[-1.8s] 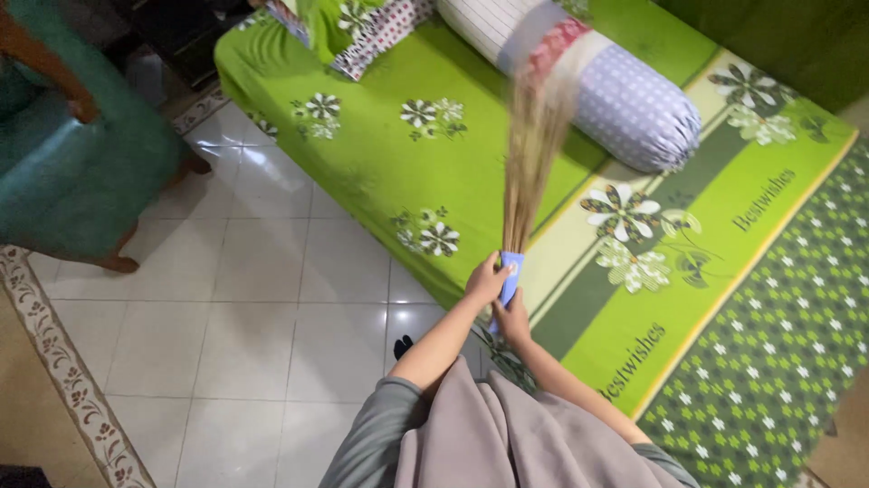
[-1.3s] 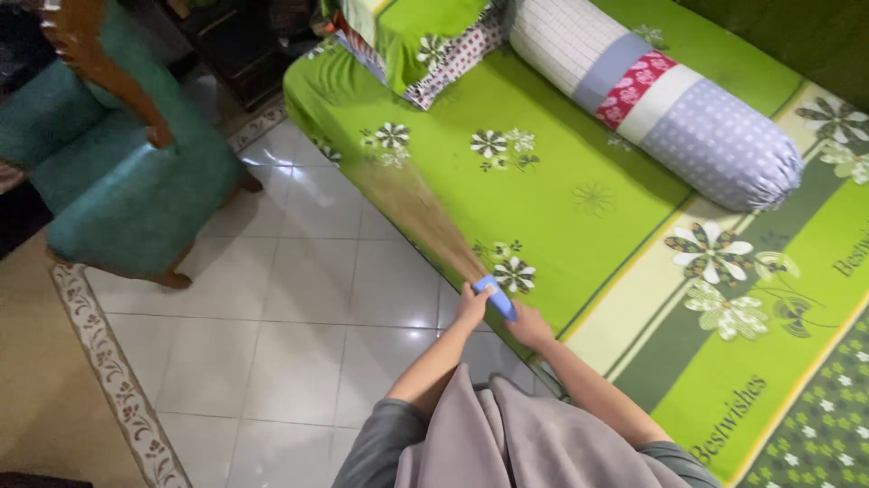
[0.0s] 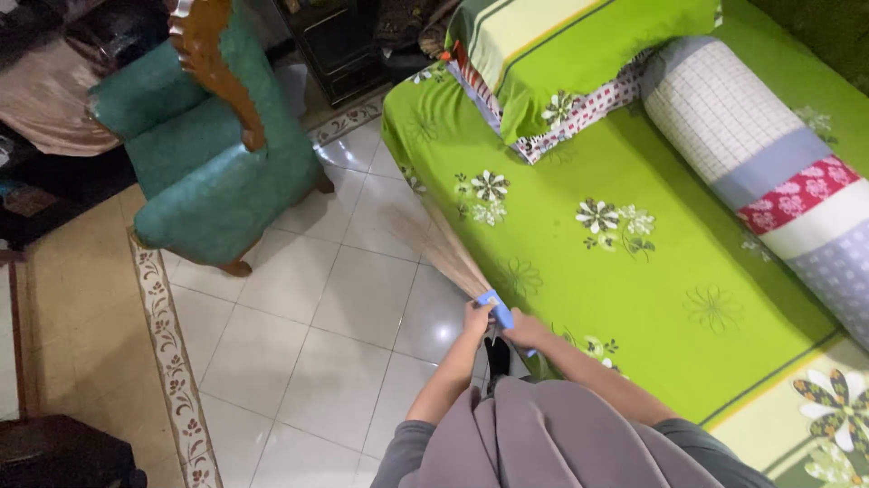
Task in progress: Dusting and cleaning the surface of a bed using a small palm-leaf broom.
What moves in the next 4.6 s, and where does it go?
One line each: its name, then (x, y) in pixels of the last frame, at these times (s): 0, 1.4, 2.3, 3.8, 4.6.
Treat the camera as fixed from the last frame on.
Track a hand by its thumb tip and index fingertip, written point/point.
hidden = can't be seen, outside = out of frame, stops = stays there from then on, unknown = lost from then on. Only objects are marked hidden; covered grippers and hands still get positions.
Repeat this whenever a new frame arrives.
palm-leaf broom with blue handle: (452, 263) (511, 86) (492, 52) (640, 214) (470, 213)
left hand: (496, 297)/(485, 291) (519, 149)/(514, 146) (505, 146)/(507, 140) (597, 305)/(586, 292) (473, 298)/(468, 281)
right hand: (503, 326)/(513, 313) (515, 178)/(534, 170) (496, 184)/(510, 175) (569, 327)/(595, 330) (461, 330)/(487, 328)

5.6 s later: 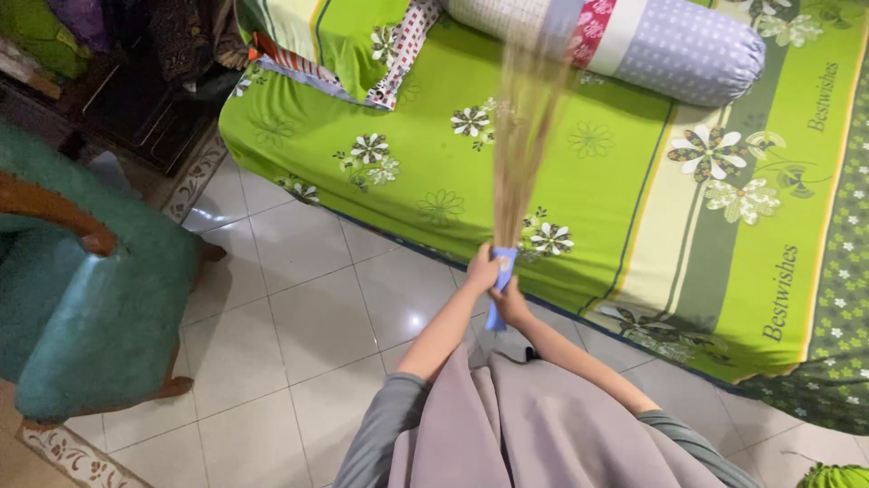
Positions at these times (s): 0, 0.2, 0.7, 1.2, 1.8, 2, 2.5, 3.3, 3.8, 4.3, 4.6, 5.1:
palm-leaf broom with blue handle: (517, 176) (456, 247) (555, 169) (484, 241) (465, 276) (456, 224) (414, 234) (351, 219) (353, 208) (301, 113) (311, 179) outside
left hand: (502, 256)/(490, 240) (502, 287)/(497, 277) (564, 258)/(541, 235) (544, 272)/(519, 268) (516, 282)/(512, 286) (516, 256)/(497, 258) (457, 258)/(453, 255) (400, 244)/(387, 238) (395, 224)/(392, 221) (373, 167)/(354, 165) (359, 165)/(357, 172) (370, 49)/(352, 34)
right hand: (489, 286)/(503, 279) (501, 328)/(509, 312) (559, 285)/(567, 275) (568, 305)/(572, 287) (539, 322)/(541, 305) (538, 292)/(542, 271) (466, 292)/(475, 278) (414, 268)/(422, 252) (406, 258)/(414, 241) (381, 187)/(390, 174) (379, 180)/(380, 174) (362, 77)/(374, 60)

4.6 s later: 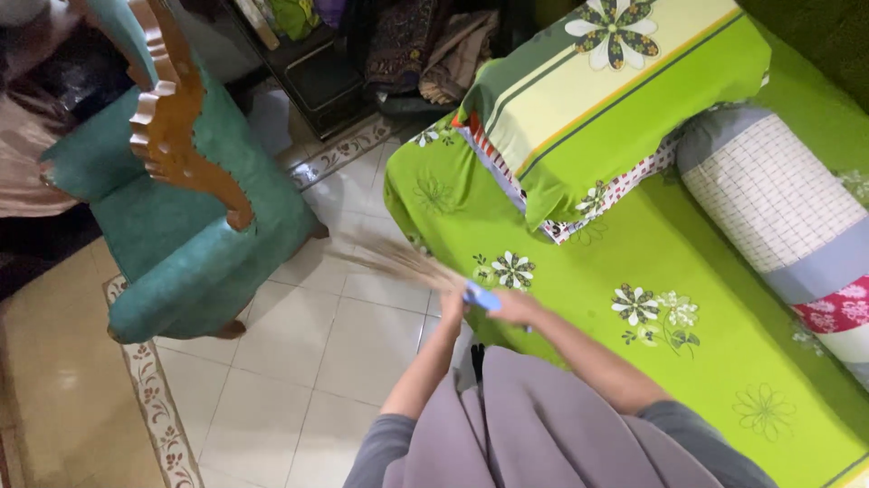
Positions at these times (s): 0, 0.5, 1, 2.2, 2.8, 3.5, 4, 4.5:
palm-leaf broom with blue handle: (424, 271) (617, 116) (460, 133) (529, 126) (661, 116) (499, 105) (454, 192) (461, 228)
left hand: (476, 284)/(469, 283) (559, 210)/(549, 181) (514, 221)/(498, 204) (542, 197)/(541, 187) (578, 215)/(579, 185) (525, 210)/(517, 187) (500, 258)/(488, 248) (490, 275)/(481, 266)
right hand: (488, 317)/(492, 305) (535, 235)/(556, 219) (521, 264)/(526, 256) (539, 239)/(545, 224) (551, 232)/(557, 232) (517, 246)/(537, 240) (500, 292)/(510, 281) (485, 307)/(493, 302)

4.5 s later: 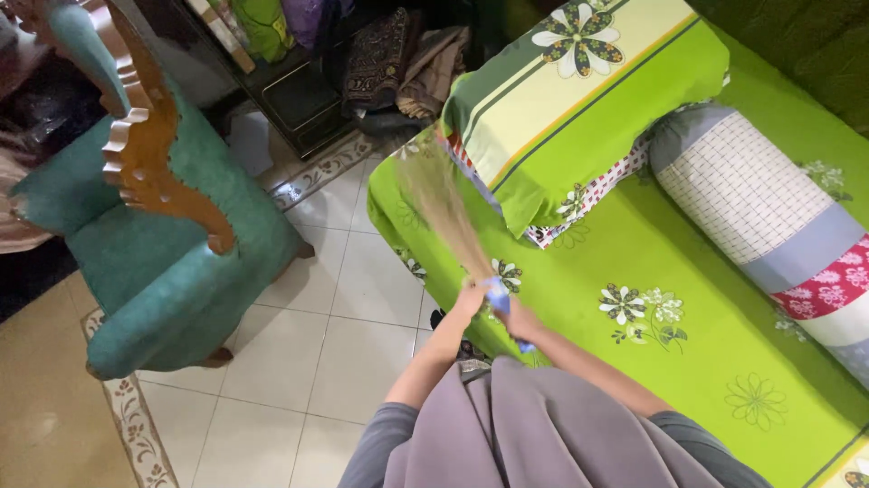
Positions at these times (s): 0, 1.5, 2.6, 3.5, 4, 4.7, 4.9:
palm-leaf broom with blue handle: (462, 237) (515, 163) (526, 113) (660, 72) (518, 119) (427, 214) (452, 234)
left hand: (494, 282)/(484, 273) (513, 239)/(499, 227) (557, 203)/(541, 191) (612, 163)/(600, 144) (573, 218)/(561, 205) (482, 268)/(477, 263) (479, 293)/(468, 288)
right hand: (491, 315)/(498, 309) (497, 268)/(507, 265) (546, 242)/(560, 235) (577, 194)/(592, 193) (568, 255)/(584, 242) (490, 302)/(504, 285) (480, 320)/(490, 311)

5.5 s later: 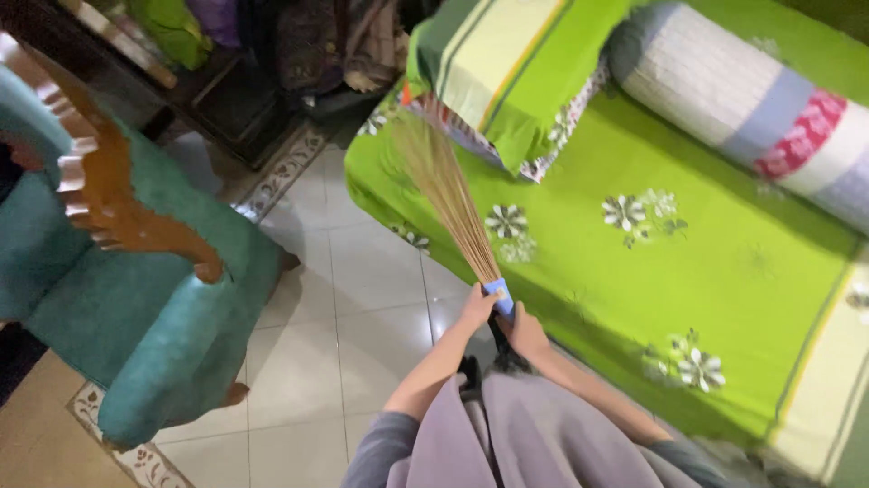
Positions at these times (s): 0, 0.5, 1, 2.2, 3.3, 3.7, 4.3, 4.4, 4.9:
palm-leaf broom with blue handle: (462, 224) (515, 213) (565, 273) (785, 348) outside outside outside stops
left hand: (500, 281)/(491, 277) (529, 278)/(520, 269) (579, 326)/(570, 321) (736, 414)/(721, 378) (864, 406)/(853, 367) outside outside outside outside
right hand: (495, 318)/(510, 308) (526, 321)/(549, 306) (573, 386)/(591, 373) (740, 465)/(754, 457) (815, 420)/(827, 429) (864, 432)/outside outside outside outside

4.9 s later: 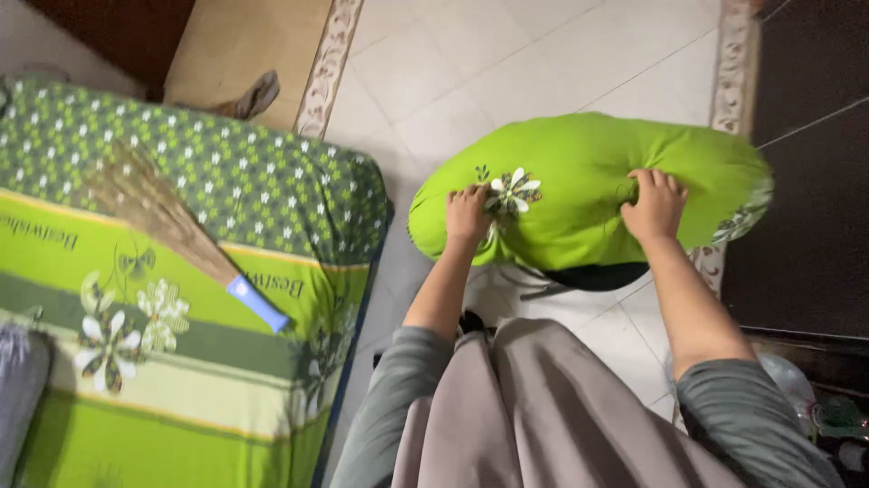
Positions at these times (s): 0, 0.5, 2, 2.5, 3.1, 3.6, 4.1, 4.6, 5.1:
green floral bolster: (587, 190) (577, 174) (143, 431) (173, 412) (161, 420) (170, 424) (187, 434) (128, 481) (150, 465)
left hand: (490, 211)/(489, 181) (459, 197)/(464, 180) (72, 484)/outside outside outside outside outside outside outside
right hand: (628, 205)/(633, 175) (648, 122)/(648, 127) (82, 423)/(50, 418) (119, 420)/(101, 410) (96, 458)/(86, 440) (128, 423)/(123, 402) (151, 410)/(138, 380) (108, 417)/(133, 408) outside/(80, 470)

